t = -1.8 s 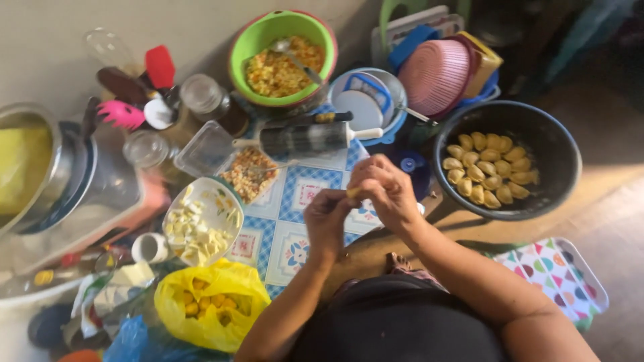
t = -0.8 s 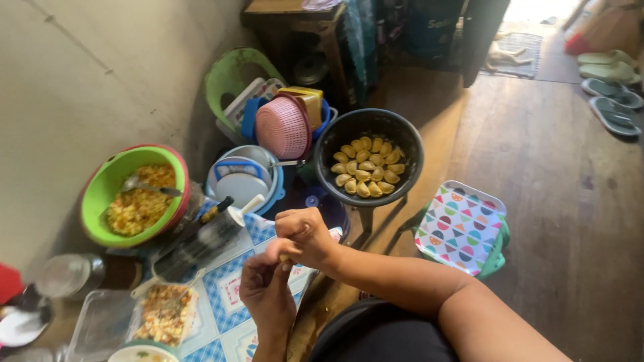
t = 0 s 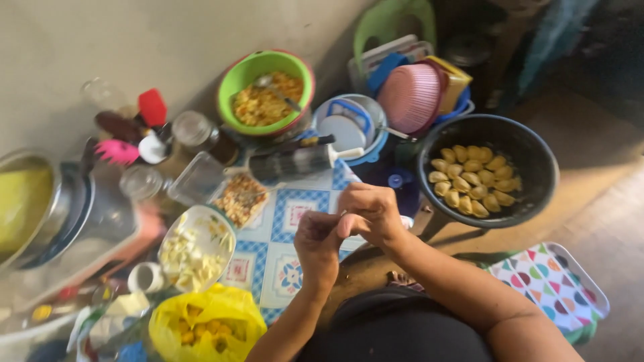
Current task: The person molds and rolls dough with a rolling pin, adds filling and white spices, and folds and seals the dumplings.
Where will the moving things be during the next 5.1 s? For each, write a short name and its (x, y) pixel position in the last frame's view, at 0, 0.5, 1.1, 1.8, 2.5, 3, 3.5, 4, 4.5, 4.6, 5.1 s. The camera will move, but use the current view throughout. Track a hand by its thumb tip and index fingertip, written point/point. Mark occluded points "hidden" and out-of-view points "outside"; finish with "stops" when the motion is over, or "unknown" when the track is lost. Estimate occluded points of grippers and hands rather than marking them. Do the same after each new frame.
yellow dough piece: (353, 219) (326, 219) hidden hidden (341, 204) (341, 193) (337, 190) (326, 182) stops
dark rolling pin with white handles: (291, 163) (291, 163) (291, 163) (291, 163) (291, 163) (291, 163) (289, 163) (348, 181) (355, 199) (355, 197) (345, 187)
left hand: (348, 221)/(337, 220) (342, 221)/(335, 221) (325, 233)/(316, 233) (307, 223)/(301, 216) (339, 223)/(332, 217) (358, 220)/(342, 194) (369, 218)/(345, 199) (323, 220)/(313, 208) (327, 210)/(323, 197) (322, 206)/(323, 197) (315, 190)/(315, 188)
right hand: (337, 234)/(351, 222) (322, 213)/(348, 209) (293, 239)/(315, 226) (319, 205)/(325, 209) (357, 210)/(348, 197) (334, 179)/(332, 178) (315, 176)/(287, 153) (377, 202)/(355, 168) (370, 216)/(347, 195) (358, 216)/(347, 192) (344, 187)/(343, 177)

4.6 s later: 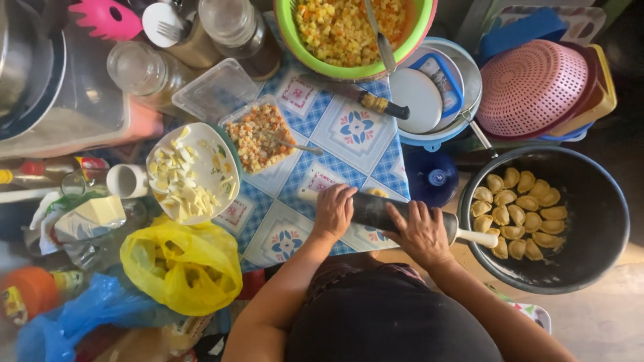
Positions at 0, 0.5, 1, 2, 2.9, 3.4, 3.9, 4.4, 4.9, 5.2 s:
yellow dough piece: (376, 192) (376, 192) (376, 192) (379, 240) (364, 194) (386, 216) stops
dark rolling pin with white handles: (394, 214) (389, 197) (386, 175) (388, 233) (390, 261) (460, 241) (402, 219) (403, 191) (403, 191) (401, 204)
left hand: (351, 199)/(357, 187) (353, 175)/(353, 169) (347, 141)/(347, 144) (371, 244)/(375, 209) (354, 170)/(351, 177) (358, 201)/(363, 199) (349, 207)/(339, 189) (357, 156)/(354, 156) (352, 168)/(351, 170) (351, 192)/(355, 182)
right hand: (385, 233)/(388, 203) (388, 197)/(393, 183) (388, 152)/(403, 159) (380, 248)/(393, 217) (389, 273)/(383, 239) (449, 269)/(484, 233) (404, 234)/(397, 201) (391, 177)/(411, 169) (392, 183)/(402, 173) (387, 205)/(393, 183)

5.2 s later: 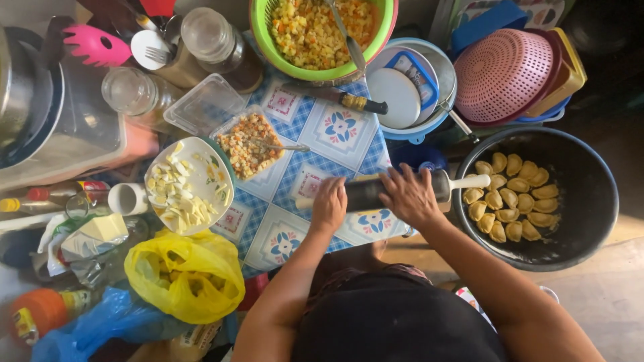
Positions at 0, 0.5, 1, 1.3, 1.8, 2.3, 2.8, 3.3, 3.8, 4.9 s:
yellow dough piece: (366, 178) (366, 178) (375, 201) (378, 198) (377, 202) (368, 192) stops
dark rolling pin with white handles: (390, 192) (397, 224) (425, 265) (436, 265) (437, 223) (413, 184) (394, 189) (391, 182) (390, 194) (347, 133)
left hand: (342, 186)/(345, 176) (343, 200)/(339, 199) (351, 186)/(344, 182) (347, 188)/(345, 188) (367, 191)/(359, 191) (357, 223)/(356, 225) (357, 173)/(355, 174) (350, 166)/(352, 168) (349, 177)/(351, 176) (292, 221)/(276, 208)
right hand: (378, 194)/(381, 173) (403, 240)/(382, 212) (419, 283)/(420, 246) (425, 283)/(438, 246) (432, 248)/(452, 209) (408, 208)/(417, 165) (378, 198)/(387, 173) (382, 180)/(391, 169) (381, 203)/(392, 179) (353, 162)/(357, 118)

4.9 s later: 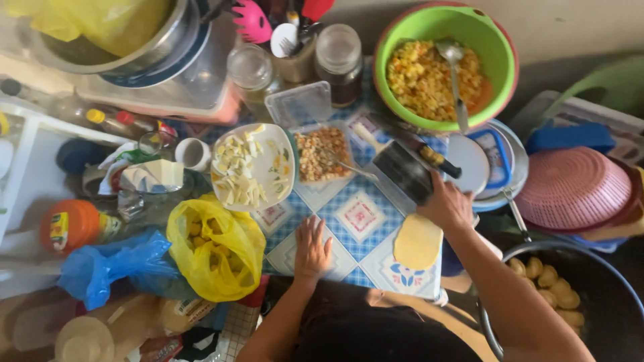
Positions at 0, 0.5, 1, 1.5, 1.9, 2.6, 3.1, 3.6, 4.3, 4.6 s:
yellow dough piece: (418, 241) (418, 241) (408, 242) (410, 247) (381, 290) (295, 281) (269, 223) (284, 203) (314, 190) (311, 185)
dark rolling pin with white handles: (415, 180) (404, 154) stops
small metal spoon: (349, 167) (349, 167) (349, 167) (349, 167) (349, 167) (349, 167) hidden hidden (347, 148) (335, 165)
left hand: (332, 238)/(323, 219) (330, 236)/(322, 219) (330, 238)/(323, 220) (332, 240)/(324, 222) (333, 224)/(334, 217) (305, 234)/(334, 249) (260, 205)/(279, 195) (282, 199)/(302, 190) (308, 180)/(324, 177) (305, 172)/(320, 170)
right hand: (412, 209)/(431, 171) (391, 178)/(389, 158) (422, 224)/(423, 214) (424, 226)/(428, 228) (390, 281)/(390, 268) (327, 254)/(329, 233) (349, 178)/(345, 172) (341, 140)/(336, 142) (364, 156)/(358, 159) (346, 167)/(344, 167)

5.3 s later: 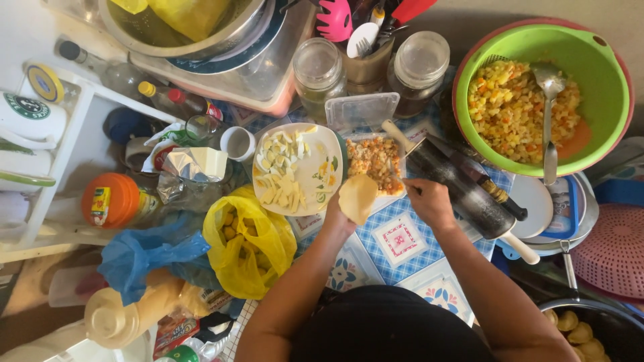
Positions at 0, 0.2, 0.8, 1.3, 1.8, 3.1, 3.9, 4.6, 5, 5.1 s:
yellow dough piece: (357, 198) (365, 182) (368, 175) (347, 168) (359, 175) (323, 178) (328, 183) (363, 180) (351, 183) (351, 184)
small metal spoon: (394, 180) (394, 175) (385, 174) (394, 186) (385, 182) (393, 158) (391, 181) (386, 181) (385, 197) (375, 201)
left hand: (342, 183)/(355, 181) (352, 167)/(364, 160) (354, 160)/(369, 156) (338, 153)/(356, 151) (338, 156)/(360, 155) (300, 164)/(323, 158) (307, 169)/(326, 163) (343, 163)/(361, 165) (339, 168)/(356, 169) (339, 169)/(355, 170)
right hand: (408, 189)/(403, 182) (407, 192)/(401, 182) (404, 200)/(394, 185) (413, 207)/(403, 195) (421, 201)/(404, 192) (408, 167)/(403, 166) (404, 189)/(398, 182) (421, 199)/(405, 192) (412, 214)/(398, 207) (413, 220)/(396, 216)

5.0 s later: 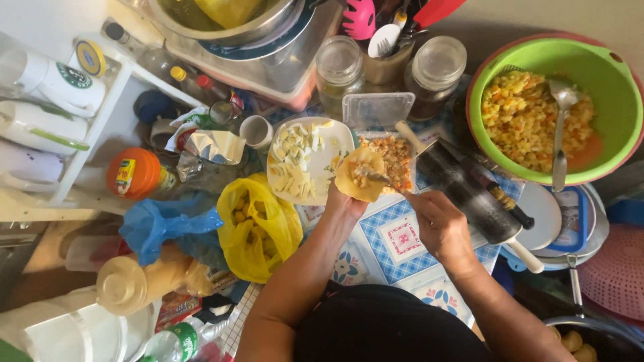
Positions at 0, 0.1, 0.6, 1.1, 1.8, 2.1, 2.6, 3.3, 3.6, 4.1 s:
yellow dough piece: (360, 175) (360, 175) (353, 185) (343, 186) (264, 202) (265, 210) (281, 196) (299, 191) (298, 195) (274, 196)
small metal spoon: (391, 185) (383, 188) (372, 190) (380, 199) (385, 192) (386, 190) stops
white boiled egg slice: hidden hidden hidden hidden hidden hidden hidden (292, 187) (295, 192) (276, 192)
left hand: (350, 159)/(366, 161) (350, 160)/(365, 162) (339, 161)/(358, 165) (326, 164)/(345, 162) (256, 179)/(272, 173) (249, 190)/(266, 184) (263, 180)/(279, 176) (281, 175)/(300, 169) (279, 174)/(299, 172) (252, 184)/(276, 173)
right hand: (416, 204)/(403, 197) (416, 210)/(401, 205) (402, 217)/(386, 211) (394, 214)/(377, 208) (353, 149)/(349, 139) (325, 128)/(321, 120) (319, 153)/(323, 147) (300, 193)/(294, 191) (306, 194)/(300, 192) (336, 221)/(333, 221)

